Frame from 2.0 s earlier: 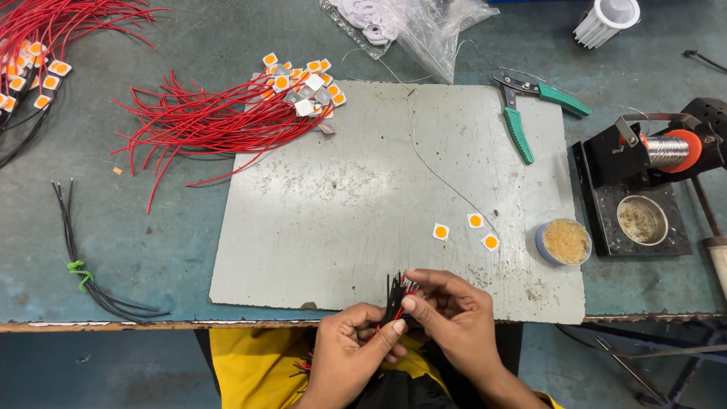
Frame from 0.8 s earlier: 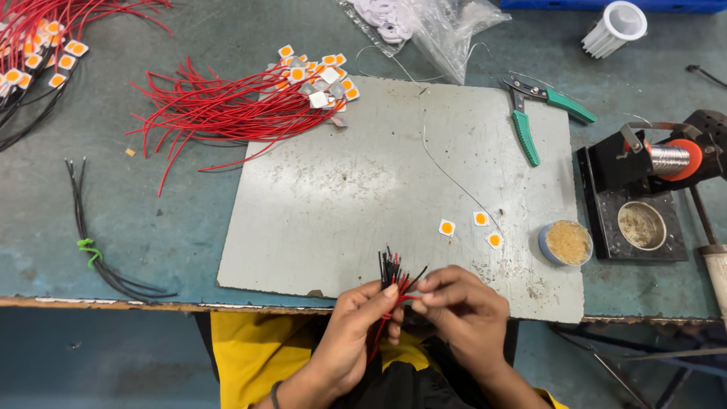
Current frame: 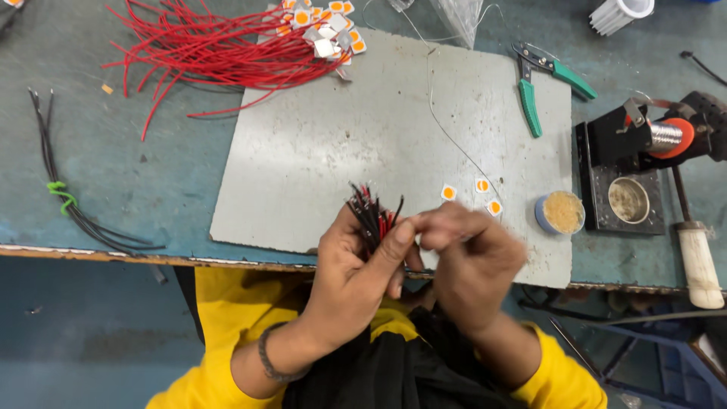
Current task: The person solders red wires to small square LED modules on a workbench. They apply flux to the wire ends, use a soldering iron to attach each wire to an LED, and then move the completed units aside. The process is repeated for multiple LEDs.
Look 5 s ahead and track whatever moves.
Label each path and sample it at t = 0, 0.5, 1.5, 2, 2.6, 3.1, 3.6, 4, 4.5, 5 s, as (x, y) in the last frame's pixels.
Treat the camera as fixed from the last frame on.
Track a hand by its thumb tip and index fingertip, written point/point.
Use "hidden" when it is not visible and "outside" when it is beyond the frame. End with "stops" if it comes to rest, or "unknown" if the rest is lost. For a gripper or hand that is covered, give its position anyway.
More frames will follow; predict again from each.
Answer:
bundle of black and red wires: (375, 233) (84, 164) (127, 162) stops
few loose red wires: (392, 233) (556, 254) (394, 269) (396, 267) (388, 275) (455, 269) (466, 271) stops
small blue cup of flux: (560, 212) (560, 212) (560, 212) (560, 212) (560, 212) (553, 228) (519, 250) (510, 256) (509, 259) (514, 254)
left hand: (398, 237)/(401, 239) (271, 174)/(251, 135) (416, 264)/(416, 253) (420, 259)/(419, 250) (399, 273)/(393, 269) (461, 267)/(458, 263) (489, 274)/(477, 277) stops
right hand: (444, 228)/(445, 236) (709, 187)/(688, 180) (424, 251)/(428, 218) (445, 247)/(460, 206) (539, 242)/(635, 207) (531, 242)/(617, 218) (502, 270)/(604, 248) (497, 277)/(602, 252) (497, 278)/(600, 258) (503, 271)/(606, 251)

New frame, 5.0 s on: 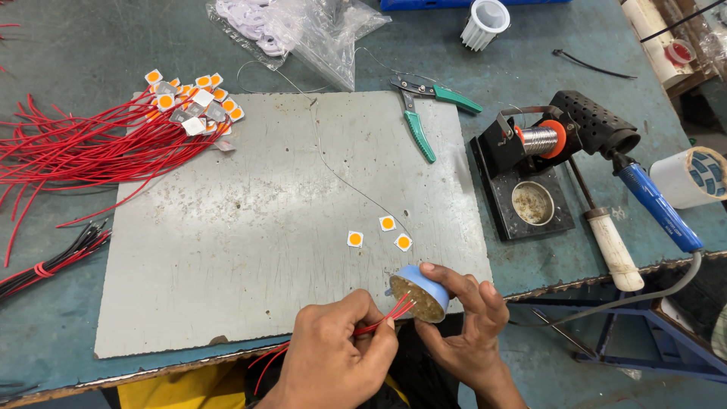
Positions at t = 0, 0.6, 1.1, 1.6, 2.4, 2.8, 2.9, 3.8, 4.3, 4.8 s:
few loose red wires: (357, 332) (357, 329) (352, 326) (356, 325) (350, 327) (320, 337) (320, 339) (321, 341) (317, 340) (304, 339)
small blue cup of flux: (418, 294) (416, 295) (423, 292) (416, 300) (426, 290) (432, 296) (431, 297) (430, 292) (424, 296) (419, 311)
left hand: (386, 326)/(373, 335) (387, 324)/(376, 332) (386, 321)/(369, 333) (389, 318)/(369, 330) (383, 323)/(368, 328) (373, 336)/(365, 325) (372, 340)/(364, 329) (381, 346)/(374, 346) (376, 350)/(366, 346) (361, 347)/(354, 341)
right hand: (417, 311)/(483, 283) (415, 312)/(478, 286) (422, 310)/(489, 280) (413, 319)/(484, 287) (421, 314)/(498, 274) (421, 326)/(514, 248) (419, 327)/(513, 248) (417, 323)/(505, 243) (415, 329)/(499, 246) (428, 342)/(461, 233)

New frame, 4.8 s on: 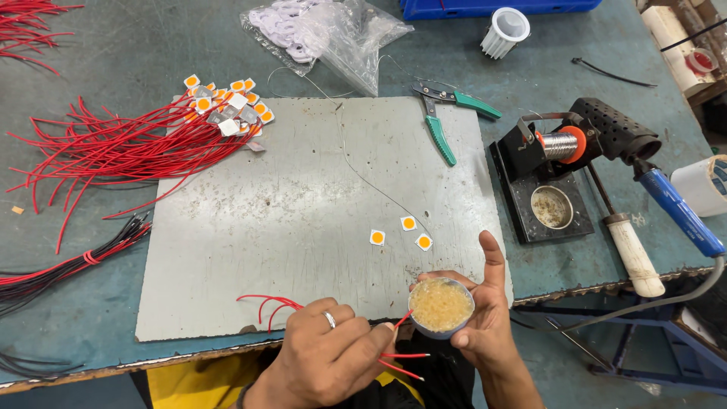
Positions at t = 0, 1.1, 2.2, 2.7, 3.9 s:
few loose red wires: (335, 326) (228, 278) (270, 261) (280, 243) (282, 226)
small blue cup of flux: (441, 307) (484, 245) stops
blue-handled soldering iron: (653, 182) (653, 182) (653, 182) (653, 182) (499, 266)
left hand: (388, 337)/(383, 329) (281, 251)/(278, 246) (347, 276)/(341, 262) (353, 265)/(354, 245) (345, 260)/(354, 246)
right hand: (451, 335)/(482, 233) (467, 264)/(538, 218) (382, 254)/(381, 239) (666, 226)/(673, 213) (515, 263)/(511, 259)

